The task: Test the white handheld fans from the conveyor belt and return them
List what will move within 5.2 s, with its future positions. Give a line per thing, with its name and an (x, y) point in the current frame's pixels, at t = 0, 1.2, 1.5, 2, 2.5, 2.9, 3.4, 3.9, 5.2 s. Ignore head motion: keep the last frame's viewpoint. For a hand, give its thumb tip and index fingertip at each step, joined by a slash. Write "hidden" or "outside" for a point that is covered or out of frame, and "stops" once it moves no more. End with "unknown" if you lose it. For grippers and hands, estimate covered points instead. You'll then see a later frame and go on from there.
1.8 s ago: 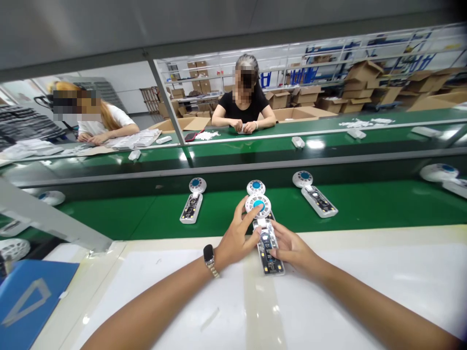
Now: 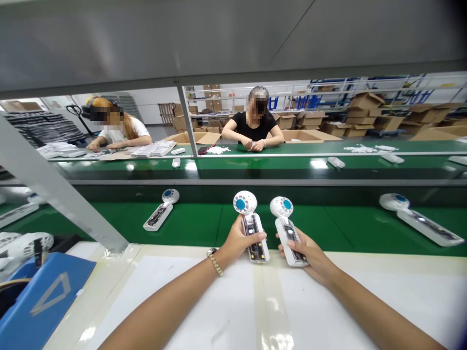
white handheld fan: (288, 231) (288, 235) (289, 234) (289, 235) (288, 235) (289, 236) (288, 234) (289, 236) (297, 216)
white handheld fan: (252, 227) (263, 236) (264, 236) (265, 237) (263, 237) (265, 237) (265, 237) (265, 236) (225, 211)
left hand: (266, 235)/(256, 217) (267, 246)/(265, 229) (266, 245)/(266, 229) (270, 246)/(266, 230) (268, 248)/(265, 230) (270, 251)/(266, 230) (269, 252)/(266, 230) (271, 253)/(268, 230) (230, 212)/(217, 199)
right hand: (287, 238)/(281, 230) (285, 243)/(280, 224) (287, 242)/(281, 224) (285, 243)/(281, 225) (286, 244)/(284, 225) (287, 246)/(283, 224) (287, 246)/(284, 225) (287, 248)/(285, 224) (323, 214)/(328, 203)

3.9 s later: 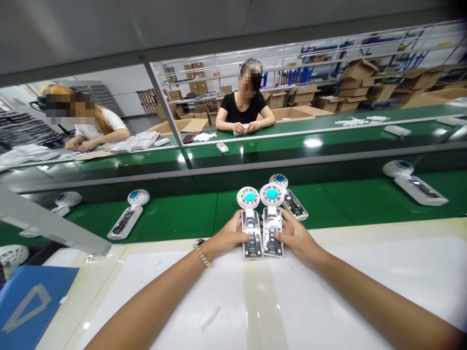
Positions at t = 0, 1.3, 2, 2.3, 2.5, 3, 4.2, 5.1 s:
white handheld fan: (272, 222) (278, 201) stops
white handheld fan: (250, 224) (211, 201) (175, 208) stops
white handheld fan: (289, 198) (289, 198) (229, 202) (226, 202) (232, 199) (248, 218) (252, 224) (253, 226)
white handheld fan: (415, 184) (415, 184) (340, 185) (328, 185) (312, 193) (280, 221) stops
left hand: (257, 240)/(255, 216) (217, 202)/(202, 190) (237, 207)/(222, 197) (233, 211)/(215, 197) (232, 206)/(219, 196) (260, 236)/(249, 218) (259, 233)/(254, 216) (260, 234)/(255, 216)
right hand: (274, 233)/(272, 208) (311, 194)/(316, 181) (331, 191)/(335, 197) (297, 201)/(298, 193) (292, 199)/(289, 200) (272, 228)/(270, 212) stops

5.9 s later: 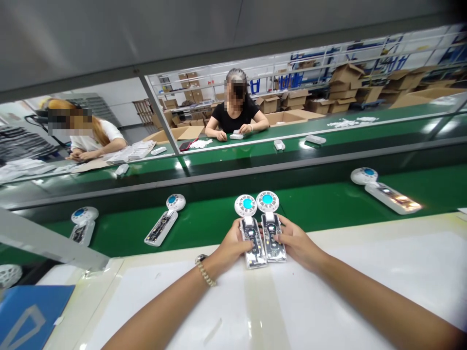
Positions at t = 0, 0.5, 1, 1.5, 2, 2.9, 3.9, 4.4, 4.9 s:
white handheld fan: (251, 232) (251, 230) (251, 231) (249, 234) (221, 260) (88, 234) stops
white handheld fan: (271, 227) (271, 225) (272, 227) (271, 229) (274, 256) (142, 226) stops
white handheld fan: (385, 192) (385, 192) (385, 192) (385, 192) (385, 192) (288, 205) (257, 235) stops
left hand: (259, 244)/(252, 221) (259, 245)/(252, 222) (258, 245)/(252, 221) (257, 246)/(252, 221) (235, 214)/(255, 241) (249, 236)/(255, 224) (254, 236)/(250, 209) stops
right hand: (272, 236)/(267, 215) (271, 238)/(268, 215) (272, 239)/(267, 215) (271, 239)/(266, 214) (283, 214)/(275, 244) (289, 211)/(293, 210) (265, 236)/(259, 238) stops

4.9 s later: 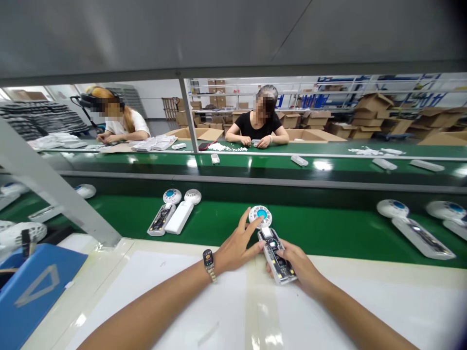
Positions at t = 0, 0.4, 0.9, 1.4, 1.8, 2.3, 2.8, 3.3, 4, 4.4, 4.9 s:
white handheld fan: (272, 245) (273, 244) (272, 246) (276, 245) (277, 242) (277, 241) (256, 212) (245, 208) (221, 211) stops
left hand: (263, 243)/(262, 217) (263, 243)/(261, 217) (262, 241)/(260, 216) (262, 240)/(260, 216) (262, 241)/(260, 215) (276, 278)/(272, 227) (255, 238)/(258, 219) (254, 238)/(255, 223) (257, 241)/(259, 228) (259, 241)/(256, 223) (252, 227)/(246, 216)
right hand: (275, 249)/(267, 246) (274, 249)/(265, 243) (274, 256)/(263, 244) (274, 257)/(263, 243) (273, 255)/(264, 243) (272, 255)/(263, 237) (273, 245)/(266, 233) (293, 234)/(290, 230) (291, 235)/(287, 234) (290, 234)/(283, 234) (318, 220)/(318, 217)

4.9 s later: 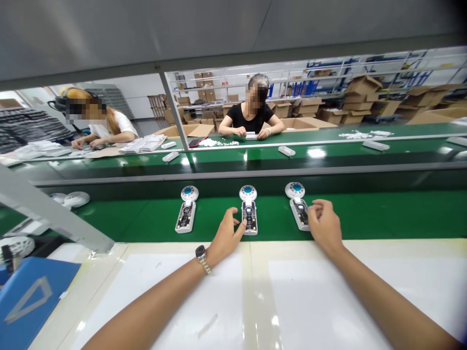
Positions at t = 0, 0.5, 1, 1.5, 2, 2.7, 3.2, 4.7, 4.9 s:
white handheld fan: (249, 210) (237, 209) (240, 210) (248, 225) stops
white handheld fan: (298, 206) (281, 206) (271, 215) (273, 226) stops
left hand: (245, 220)/(239, 210) (244, 220)/(230, 205) (247, 223)/(244, 212) (255, 228)/(249, 217) (253, 237)/(252, 221) (255, 237)/(253, 221) (256, 237)/(253, 222) (257, 242)/(253, 222) (257, 242)/(253, 222)
right hand: (309, 207)/(310, 204) (286, 214)/(285, 209) (271, 235)/(269, 226) (271, 225)/(271, 218) (270, 231)/(266, 218) (269, 230)/(264, 218) (269, 231)/(266, 217) stops

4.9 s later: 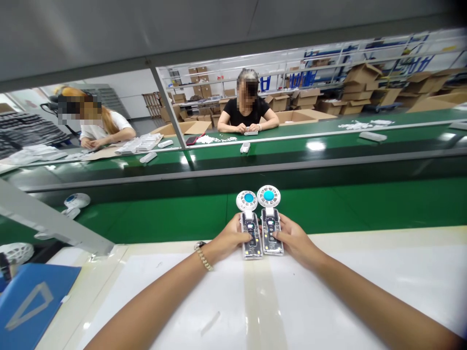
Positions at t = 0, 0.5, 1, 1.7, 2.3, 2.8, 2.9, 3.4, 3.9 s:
white handheld fan: (250, 226) (249, 227) (236, 235) (188, 210) stops
white handheld fan: (271, 221) (271, 223) (293, 237) (269, 201) (237, 209) stops
left hand: (257, 239)/(253, 219) (257, 239)/(254, 218) (236, 206)/(245, 225) (260, 242)/(268, 222) (285, 295)/(295, 259) (285, 283)/(294, 254) (285, 283)/(295, 254) (283, 281)/(293, 252) (282, 280)/(293, 251)
right hand: (271, 231)/(266, 214) (271, 231)/(266, 214) (298, 202)/(280, 225) (275, 229)/(270, 210) (267, 268)/(250, 260) (266, 249)/(256, 225) (265, 249)/(257, 223) (265, 248)/(259, 219) (265, 246)/(261, 217)

